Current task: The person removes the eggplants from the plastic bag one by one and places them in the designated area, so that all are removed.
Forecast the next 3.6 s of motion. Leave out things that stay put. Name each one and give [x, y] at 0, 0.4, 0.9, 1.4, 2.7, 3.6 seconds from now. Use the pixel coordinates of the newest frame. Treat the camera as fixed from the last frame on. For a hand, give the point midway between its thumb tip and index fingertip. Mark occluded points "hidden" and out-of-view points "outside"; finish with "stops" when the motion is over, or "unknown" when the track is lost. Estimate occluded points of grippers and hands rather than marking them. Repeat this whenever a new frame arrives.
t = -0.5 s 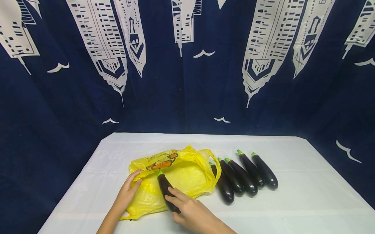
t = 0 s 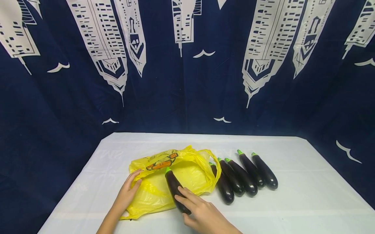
dark purple eggplant: [177, 191] [188, 189] [205, 178] [227, 161] [279, 164] [277, 169]
right hand: [183, 206] [194, 206] [214, 197] [235, 176] [283, 169] [282, 176]

